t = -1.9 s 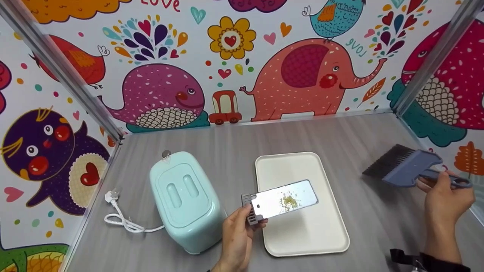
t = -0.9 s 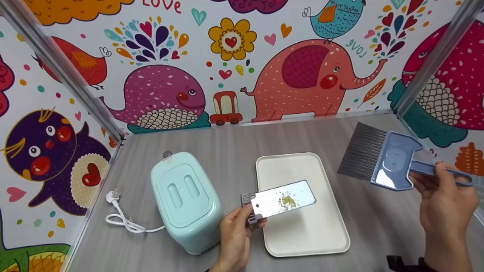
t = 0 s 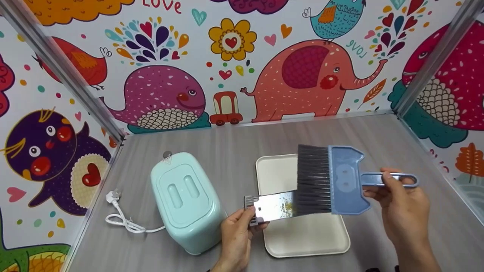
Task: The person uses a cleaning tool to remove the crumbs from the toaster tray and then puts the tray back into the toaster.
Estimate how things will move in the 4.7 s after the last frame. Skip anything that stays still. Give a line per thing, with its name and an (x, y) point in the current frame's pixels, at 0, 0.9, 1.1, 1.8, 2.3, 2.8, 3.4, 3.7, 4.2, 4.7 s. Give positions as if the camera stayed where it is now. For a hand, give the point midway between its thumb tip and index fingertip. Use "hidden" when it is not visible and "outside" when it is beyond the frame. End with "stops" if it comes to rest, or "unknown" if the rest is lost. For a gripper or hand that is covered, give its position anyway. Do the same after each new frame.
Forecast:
metal toaster crumb tray: (278, 206) (260, 211) (260, 211) (267, 209) (273, 208) (278, 208) stops
blue hand brush: (344, 180) (305, 202) (305, 202) (317, 201) (325, 200) (335, 198) (348, 196) (352, 196) (359, 196) (352, 191)
right hand: (383, 172) (334, 188) (333, 189) (347, 186) (357, 185) (369, 181) (386, 177) (392, 176) (399, 175) (394, 174)

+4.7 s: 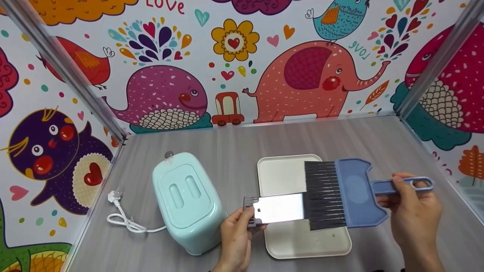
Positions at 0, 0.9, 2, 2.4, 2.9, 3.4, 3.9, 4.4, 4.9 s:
metal toaster crumb tray: (281, 209) (258, 212) (276, 211) (279, 211) (281, 210) (281, 210) (282, 210) (283, 209) (277, 210)
blue hand brush: (354, 193) (305, 208) (326, 206) (336, 205) (345, 205) (352, 203) (358, 203) (363, 202) (339, 197)
right hand: (396, 176) (334, 194) (356, 186) (366, 184) (376, 182) (386, 181) (394, 179) (401, 177) (375, 180)

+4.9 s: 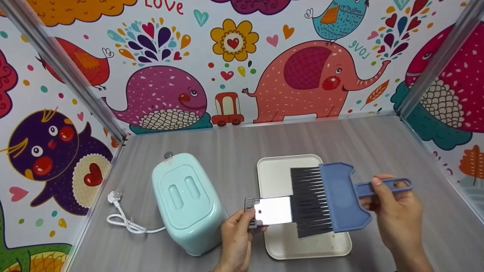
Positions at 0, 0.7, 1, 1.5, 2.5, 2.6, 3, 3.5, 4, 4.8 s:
metal toaster crumb tray: (277, 210) (257, 213) (257, 213) (262, 213) (275, 211) (278, 211) (280, 210) (280, 209) (281, 209) (268, 211)
blue hand brush: (339, 197) (303, 211) (304, 212) (312, 210) (331, 206) (335, 205) (343, 204) (352, 202) (361, 200) (324, 204)
right hand: (375, 180) (329, 196) (329, 196) (337, 193) (359, 187) (363, 186) (372, 182) (385, 179) (396, 177) (357, 188)

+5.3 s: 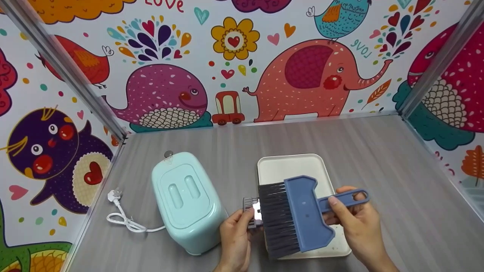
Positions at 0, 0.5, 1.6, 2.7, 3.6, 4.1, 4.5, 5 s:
metal toaster crumb tray: (256, 212) (260, 212) (278, 209) (279, 206) (279, 206) (266, 211) (258, 213) (260, 214)
blue hand brush: (305, 214) (310, 213) (339, 208) (356, 208) (356, 206) (320, 210) (306, 213) (308, 215)
right hand: (333, 198) (335, 198) (367, 189) (385, 185) (392, 185) (351, 193) (334, 200) (334, 199)

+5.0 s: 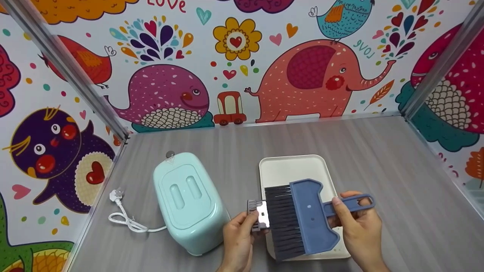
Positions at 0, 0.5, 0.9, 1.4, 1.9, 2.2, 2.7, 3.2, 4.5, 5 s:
metal toaster crumb tray: (262, 215) (270, 213) (277, 211) (281, 211) (281, 211) (281, 211) (281, 209) (280, 207) (256, 215) (258, 215)
blue hand brush: (309, 217) (322, 213) (333, 212) (344, 210) (353, 208) (357, 208) (359, 210) (362, 215) (307, 223) (307, 224)
right hand: (336, 200) (350, 196) (362, 193) (374, 188) (385, 185) (388, 185) (390, 186) (394, 189) (335, 205) (333, 206)

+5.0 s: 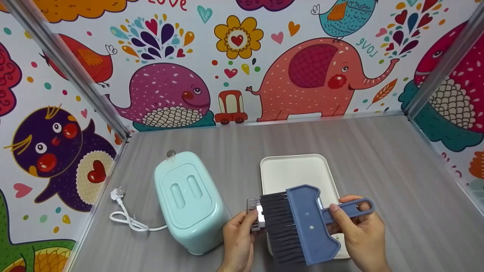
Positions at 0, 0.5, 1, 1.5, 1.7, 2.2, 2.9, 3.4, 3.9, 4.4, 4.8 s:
metal toaster crumb tray: (259, 215) (266, 213) (274, 212) (279, 210) (280, 209) (281, 208) (281, 206) (281, 204) (278, 208) (267, 213) (264, 215)
blue hand brush: (309, 224) (318, 222) (330, 220) (339, 217) (343, 216) (356, 213) (358, 215) (362, 216) (341, 210) (324, 215) (316, 216)
right hand: (334, 206) (345, 203) (358, 199) (367, 197) (373, 196) (386, 193) (387, 193) (394, 194) (377, 195) (357, 199) (348, 201)

